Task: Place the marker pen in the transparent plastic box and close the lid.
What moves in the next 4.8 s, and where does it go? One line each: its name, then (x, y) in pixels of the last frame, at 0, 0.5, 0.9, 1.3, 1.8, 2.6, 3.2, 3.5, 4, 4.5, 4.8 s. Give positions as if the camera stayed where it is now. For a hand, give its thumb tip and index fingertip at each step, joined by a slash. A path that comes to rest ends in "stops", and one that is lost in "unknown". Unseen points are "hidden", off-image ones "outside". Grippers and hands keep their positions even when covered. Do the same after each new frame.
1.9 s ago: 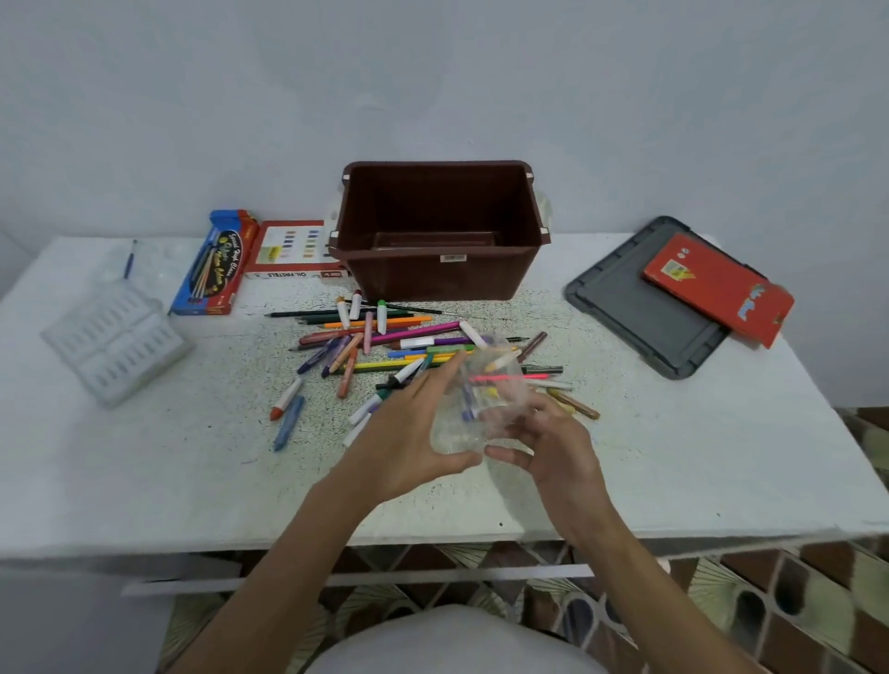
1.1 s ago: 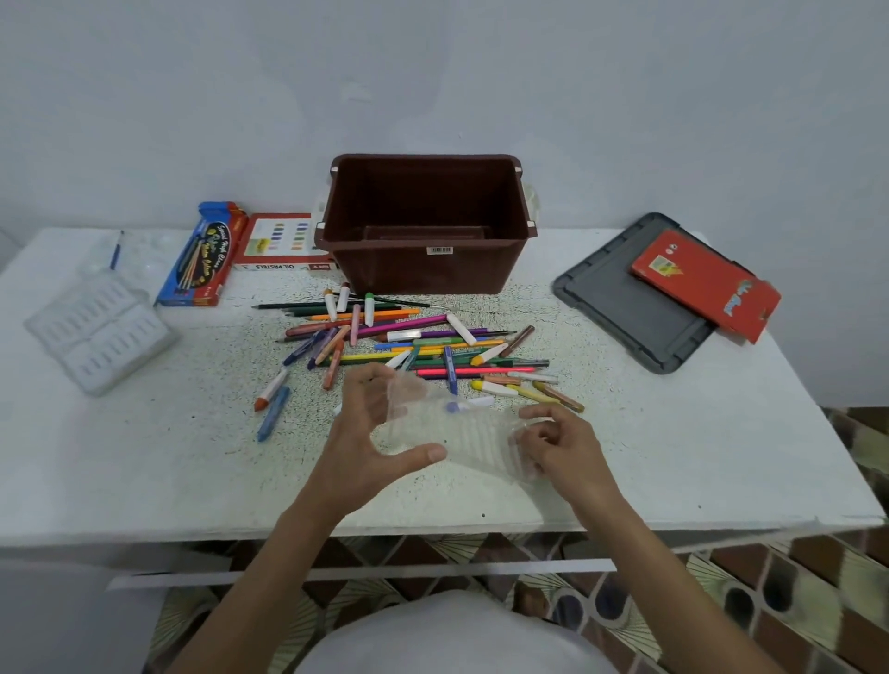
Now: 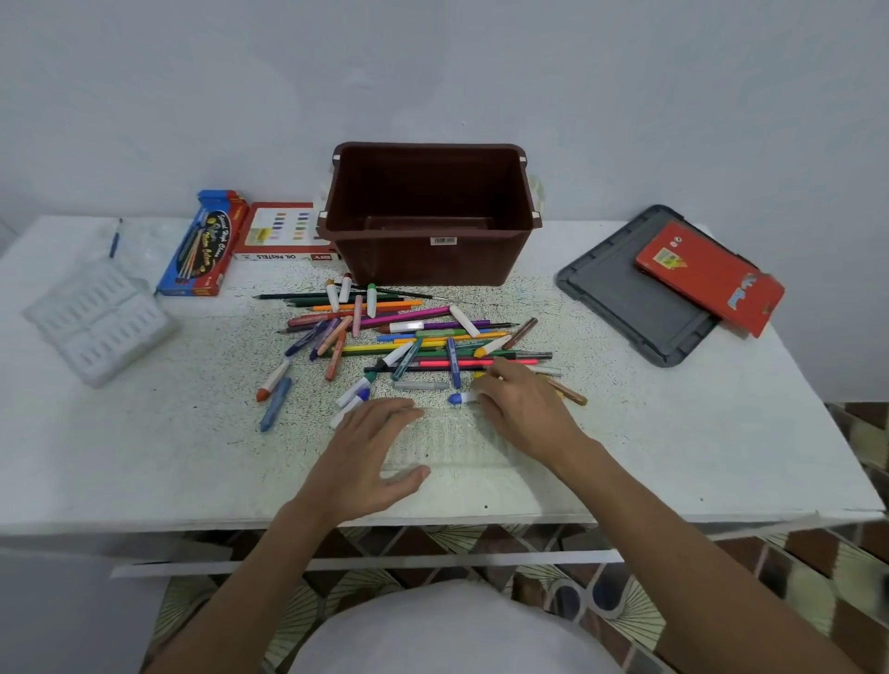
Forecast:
white marker with blue tip: (465, 397) (479, 369) (524, 410) (521, 428) (515, 425) stops
white marker with yellow tip: (481, 375) (481, 375) (481, 375) (481, 375) (481, 375) (487, 366) (505, 415) (504, 424) stops
right hand: (485, 394)/(484, 395) (488, 380)/(488, 376) (528, 409)/(528, 395) (520, 422)/(510, 404) (517, 425)/(510, 406) (491, 377)/(495, 374) (506, 419)/(500, 401) (502, 426)/(497, 402) (503, 420)/(500, 412) (494, 359)/(492, 344) (487, 352)/(484, 344)

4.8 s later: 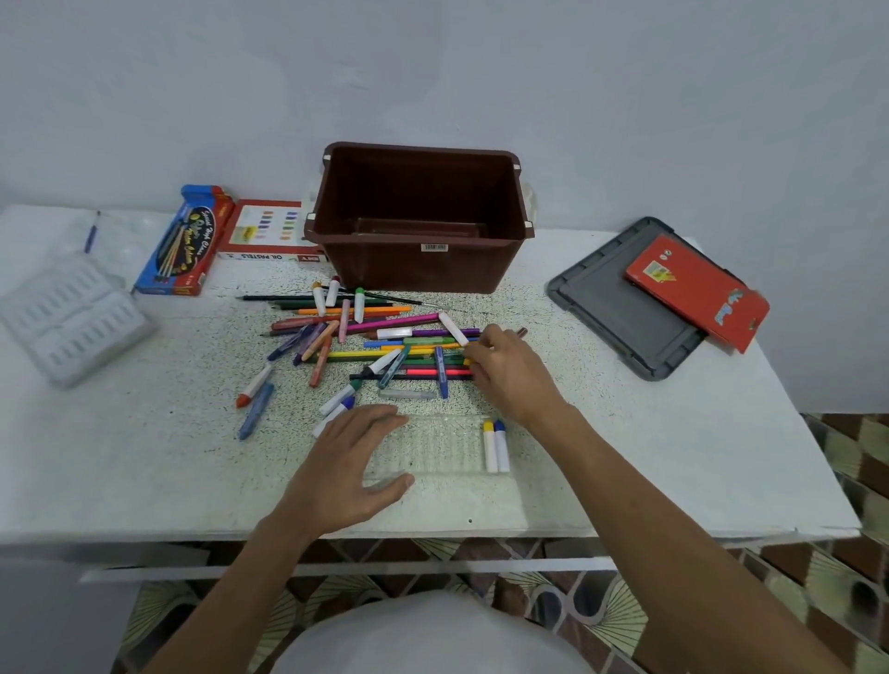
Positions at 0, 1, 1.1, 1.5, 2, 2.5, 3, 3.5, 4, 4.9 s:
white marker with yellow-orange tip: (472, 357) (481, 444) stops
all-white marker: (453, 329) (453, 329) (453, 329) (453, 329) (453, 329) (453, 329) (447, 319) (459, 370) (469, 444) (466, 439)
right hand: (476, 362)/(472, 353) (482, 429)/(477, 414) (479, 435)/(477, 412) (477, 439)/(476, 419) (478, 442)/(479, 431) (476, 377)/(476, 378) (457, 325)/(453, 313) (460, 363)/(457, 347) (468, 429)/(462, 412) (462, 450)/(467, 427)

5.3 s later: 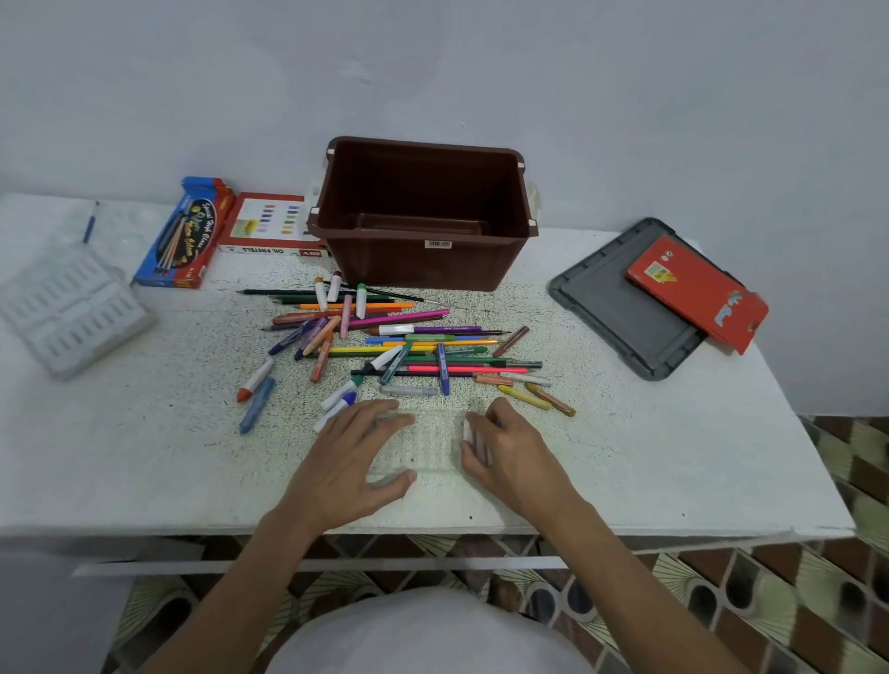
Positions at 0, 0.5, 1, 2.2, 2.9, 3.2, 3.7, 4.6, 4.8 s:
white marker with dark green tip: (340, 393) (340, 393) (348, 389) (422, 408) (458, 444) stops
white marker with violet tip: (333, 410) (333, 410) (333, 410) (333, 410) (333, 410) (333, 410) (333, 410) (342, 396) (405, 401)
left hand: (411, 471)/(410, 415) (410, 472)/(412, 419) (331, 409)/(339, 388) (418, 403)/(422, 365) (458, 434)/(461, 399) (466, 440)/(461, 406) (460, 449)/(456, 425) (349, 391)/(360, 367) (401, 403)/(406, 371)
right hand: (466, 444)/(473, 426) (471, 439)/(474, 424) (471, 471)/(477, 424) stops

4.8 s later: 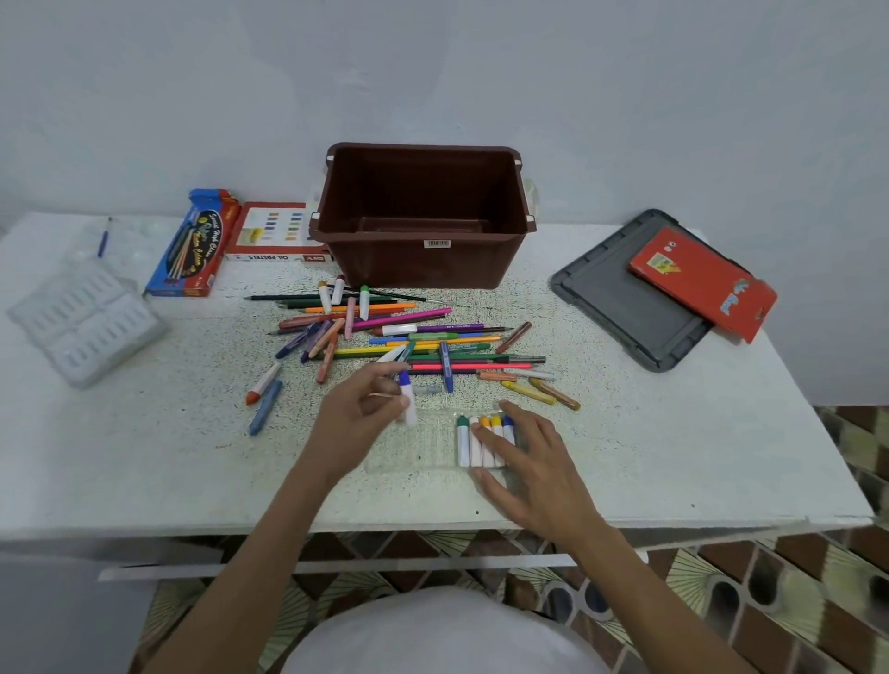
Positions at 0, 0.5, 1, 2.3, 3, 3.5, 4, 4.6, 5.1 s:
white marker with violet tip: (407, 397) (452, 434) stops
white marker with black tip: (390, 356) (390, 356) (390, 356) (381, 341) (434, 428) (440, 441) stops
left hand: (404, 401)/(409, 369) (450, 431)/(450, 405) (450, 433)/(453, 406) (370, 347)/(370, 336) (432, 405)/(437, 392) (444, 426)/(441, 399) (441, 445)/(439, 413) (391, 366)/(391, 353) (384, 327)/(384, 316)

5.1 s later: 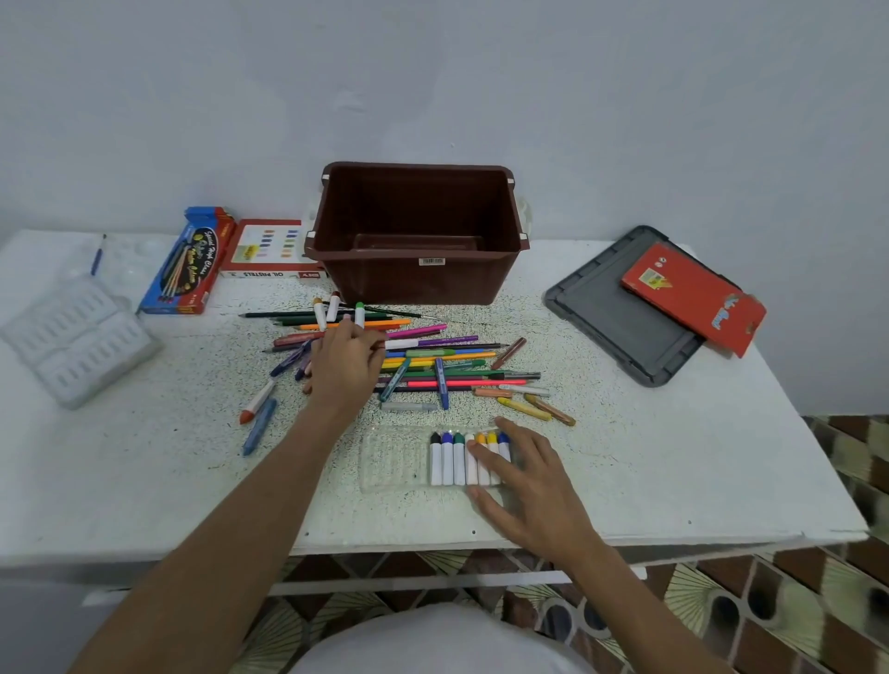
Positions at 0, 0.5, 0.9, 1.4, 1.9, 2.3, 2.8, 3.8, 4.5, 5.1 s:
white marker with brown tip: (399, 343) (401, 384) (421, 449) (424, 459) stops
white marker with light green tip: (360, 315) (360, 315) (360, 315) (360, 315) (360, 315) (360, 315) (377, 355) (412, 438) (412, 460) (413, 461)
left hand: (379, 345)/(379, 333) (385, 379)/(392, 363) (417, 432)/(418, 416) (422, 448)/(426, 418) (420, 455)/(424, 426) (378, 375)/(380, 367) (359, 320)/(361, 321) (415, 452)/(421, 414) (410, 461)/(413, 424) (405, 461)/(411, 432)

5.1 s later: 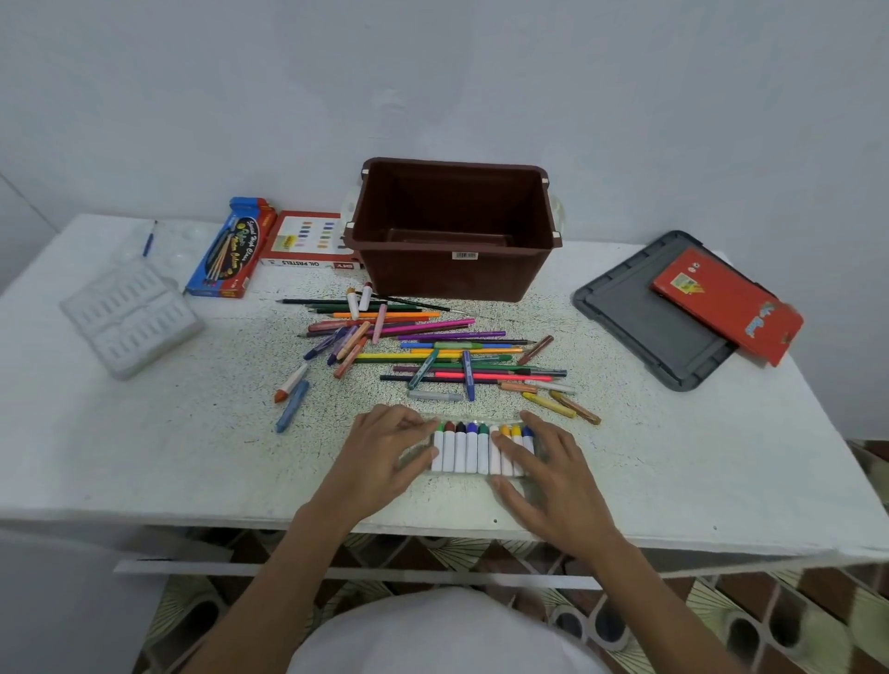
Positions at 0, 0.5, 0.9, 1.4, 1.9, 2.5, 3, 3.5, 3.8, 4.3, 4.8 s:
white marker with red-orange tip: (292, 382) (311, 372) (328, 363) (349, 352) (401, 388) (424, 394) (419, 430) (426, 445) stops
light blue crayon: (292, 406) (283, 409) (275, 411) (265, 415) (284, 399) (284, 399) (284, 399) (284, 399) (284, 399) (284, 399) hidden
left hand: (432, 446)/(437, 419) (329, 387)/(334, 371) (294, 371)/(303, 360) (346, 351)/(347, 340) (397, 399)/(405, 378) (412, 391)/(405, 379) (422, 416)/(426, 380) (428, 433)/(436, 403) (431, 445)/(437, 412) (433, 437)/(435, 417) (359, 303)/(359, 305)
right hand: (496, 477)/(498, 435) (479, 471)/(481, 418) (473, 471)/(476, 428) stops

